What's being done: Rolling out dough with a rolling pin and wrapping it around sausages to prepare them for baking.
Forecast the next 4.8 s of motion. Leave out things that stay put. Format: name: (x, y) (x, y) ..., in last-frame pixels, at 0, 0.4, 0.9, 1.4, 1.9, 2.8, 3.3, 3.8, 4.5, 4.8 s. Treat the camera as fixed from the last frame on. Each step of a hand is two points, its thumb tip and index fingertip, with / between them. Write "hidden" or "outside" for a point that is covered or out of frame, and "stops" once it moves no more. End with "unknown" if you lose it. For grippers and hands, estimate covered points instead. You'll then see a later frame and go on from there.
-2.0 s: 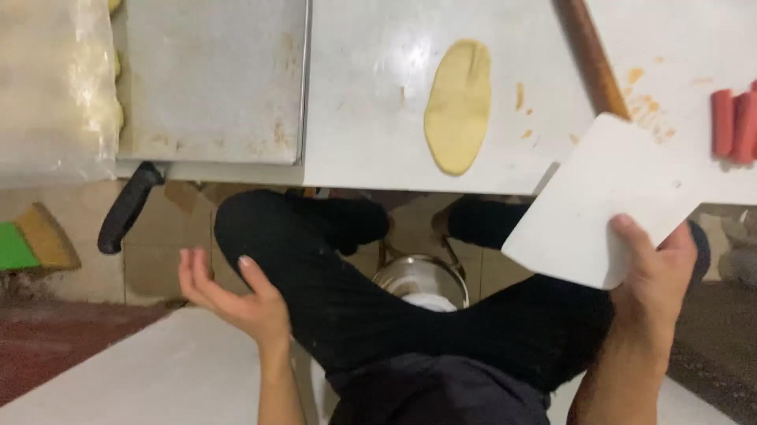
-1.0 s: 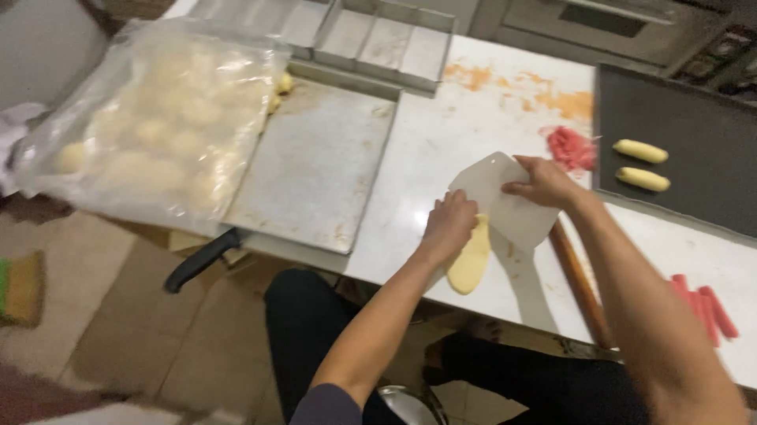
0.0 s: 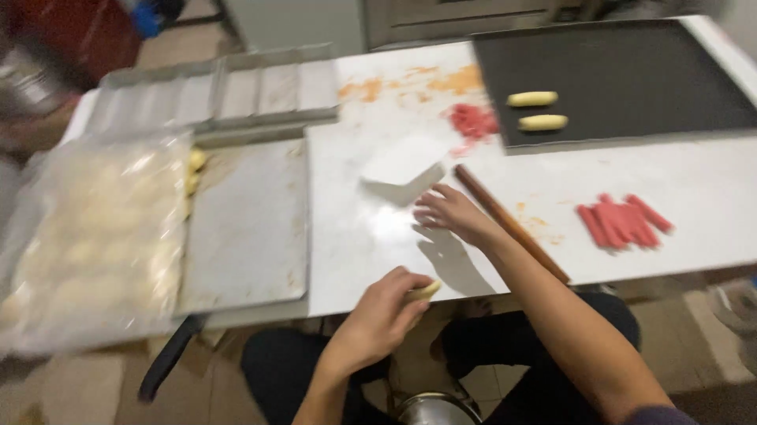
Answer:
white plastic dough scraper: (405, 162) (383, 121) stops
flattened yellow dough piece: (423, 290) (424, 304) (428, 308) (410, 236) (410, 243) stops
left hand: (427, 300)/(433, 288) (402, 299)/(409, 275) (411, 299)/(409, 291) (404, 267)/(401, 266) (426, 301)/(421, 282) (393, 217)/(390, 216) (382, 205)/(383, 206) (386, 215)/(379, 200) (410, 301)/(403, 276) (403, 300)/(402, 290)
right hand: (421, 194)/(419, 197) (444, 304)/(436, 290) (460, 296)/(455, 290) (439, 265)/(436, 259) (429, 300)/(425, 274) (414, 216)/(416, 210) (403, 204)/(405, 201) (418, 209)/(412, 185) (427, 268)/(430, 235) (427, 264)/(431, 231)

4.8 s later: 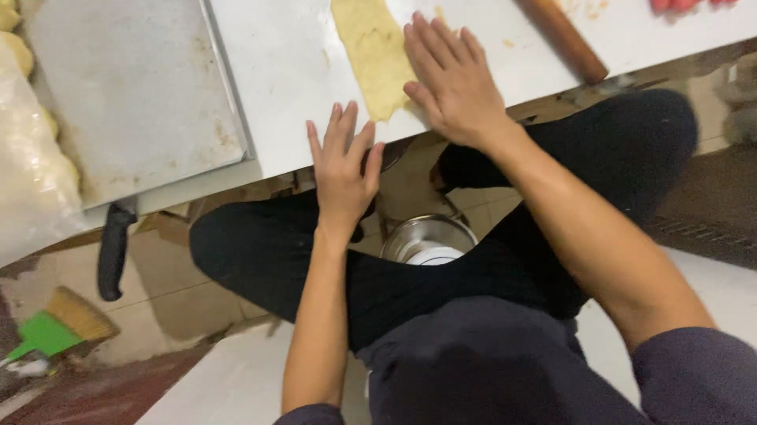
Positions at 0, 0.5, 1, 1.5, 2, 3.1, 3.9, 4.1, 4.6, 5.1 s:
flattened yellow dough piece: (375, 53) (375, 53) (375, 53) (375, 53) (375, 53) (375, 53) (382, 60) (368, 25) (370, 27) (379, 38)
red sausage: hidden hidden hidden hidden outside outside outside outside (363, 10) (368, 21)
left hand: (379, 142)/(376, 128) (380, 144)/(382, 118) (384, 144)/(377, 125) (426, 142)/(430, 117) outside outside (367, 20)/outside (381, 46)/(361, 16) (381, 56)/(374, 44) (371, 44)/(363, 26)
right hand: (407, 84)/(408, 27) (401, 78)/(404, 26) (429, 96)/(421, 53) (565, 49)/(573, 16) outside outside (371, 14)/outside (382, 48)/(367, 22) (383, 43)/(371, 31) (400, 27)/(382, 15)

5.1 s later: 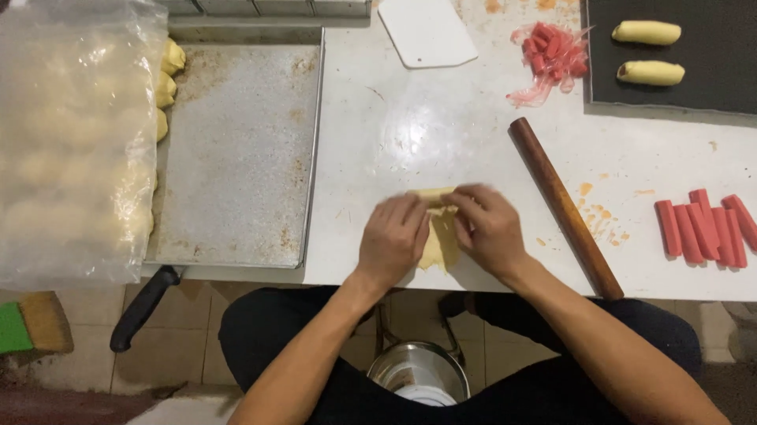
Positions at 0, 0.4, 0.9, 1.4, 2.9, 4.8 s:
flattened yellow dough piece: (436, 210) (432, 208) (433, 219) (438, 234) (437, 274) hidden
red sausage: (432, 196) (433, 205) (433, 215) hidden hidden hidden
left hand: (430, 217)/(427, 203) (440, 245)/(429, 226) (434, 258)/(424, 237) (435, 258)/(428, 231) (437, 303)/(433, 287) (402, 223)/(401, 209)
right hand: (456, 209)/(444, 198) (440, 225)/(434, 221) (456, 242)/(441, 236) (468, 245)/(449, 228) (462, 293)/(451, 284) (496, 138)/(477, 122)

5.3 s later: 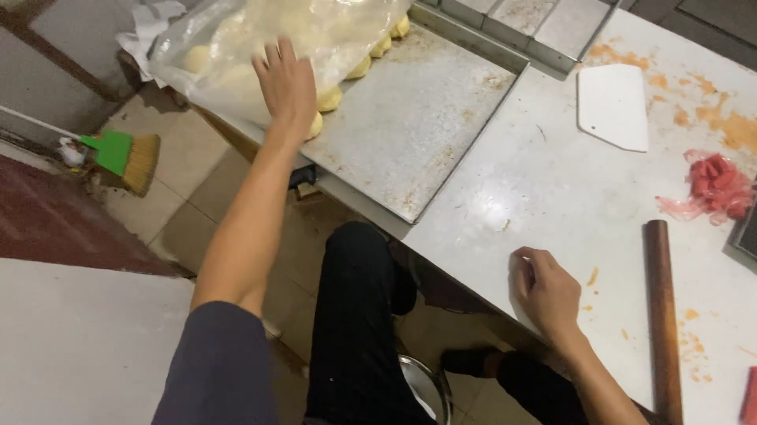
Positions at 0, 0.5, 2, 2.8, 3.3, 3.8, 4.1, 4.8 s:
translucent plastic sheet: (278, 47) (224, 31) (300, 33) stops
left hand: (301, 74)/(303, 79) (300, 12)/(312, 3) (444, 128)/(442, 136) (475, 125)/(479, 123) (470, 133)/(474, 132) (482, 151)/(488, 152) stops
right hand: (519, 260)/(517, 252) (523, 264)/(518, 254) (440, 328)/(440, 328) (429, 227)/(441, 218) (431, 274)/(442, 278) (526, 243)/(557, 221) (545, 256)/(583, 237) (531, 185)/(577, 174)

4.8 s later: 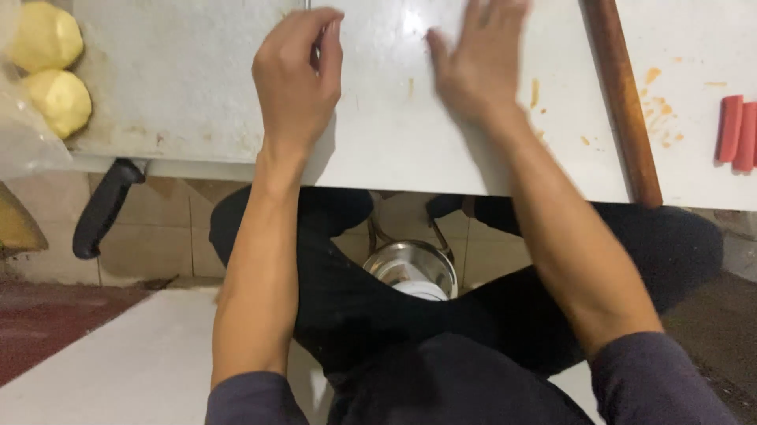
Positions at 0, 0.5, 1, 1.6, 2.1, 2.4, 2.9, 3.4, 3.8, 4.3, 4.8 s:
wooden rolling pin: (622, 92) (622, 92) (622, 92) (622, 92) (622, 92) (622, 92) (629, 109) (465, 114) (454, 133) (406, 165) (483, 123)
left hand: (328, 25)/(342, 21) (324, 23)/(336, 16) (332, 15)/(346, 10) (338, 8)/outside (343, 24)/(354, 14) (357, 22)/(367, 17) (364, 28)/(376, 25) outside/(417, 44) outside/(410, 57) (312, 5)/(332, 103) (370, 32)/outside
right hand: (426, 28)/outside (422, 87)/(473, 26) (387, 209)/(406, 225) (340, 162)/(350, 160) (387, 230)/(393, 217) (641, 111)/(694, 56) (615, 127)/(639, 90) (483, 152)/(489, 120) (485, 106)/(486, 66) (426, 236)/(468, 250) (540, 155)/(565, 144)

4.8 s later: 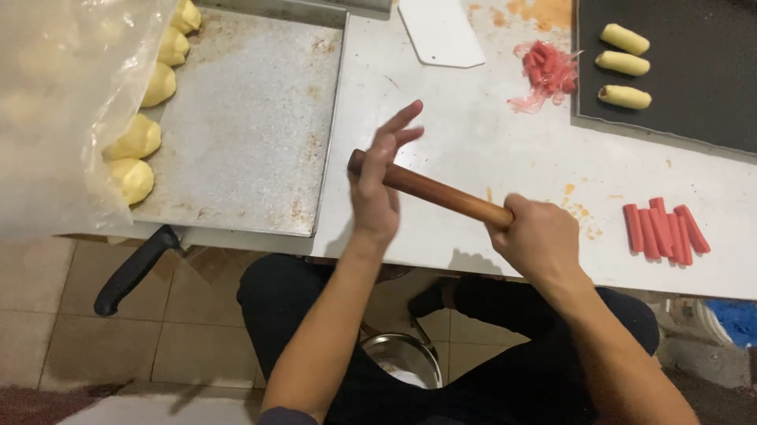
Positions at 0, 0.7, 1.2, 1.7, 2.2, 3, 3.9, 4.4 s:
wooden rolling pin: (453, 199) (491, 264) (450, 215) (572, 183) (578, 185) stops
left hand: (387, 140)/(415, 115) (462, 176)/(500, 183) (395, 138)/(410, 162) (353, 131)/(357, 122) (347, 126)/(353, 121) (349, 120)/(357, 114) (343, 119)/(351, 114) (282, 116)/(290, 109)
right hand: (497, 232)/(513, 224) (447, 235)/(453, 254) (479, 262)/(482, 234) (575, 214)/(599, 196) (430, 129)/(449, 97) (330, 214)/(340, 168) (424, 209)/(463, 171) (443, 130)/(476, 101)

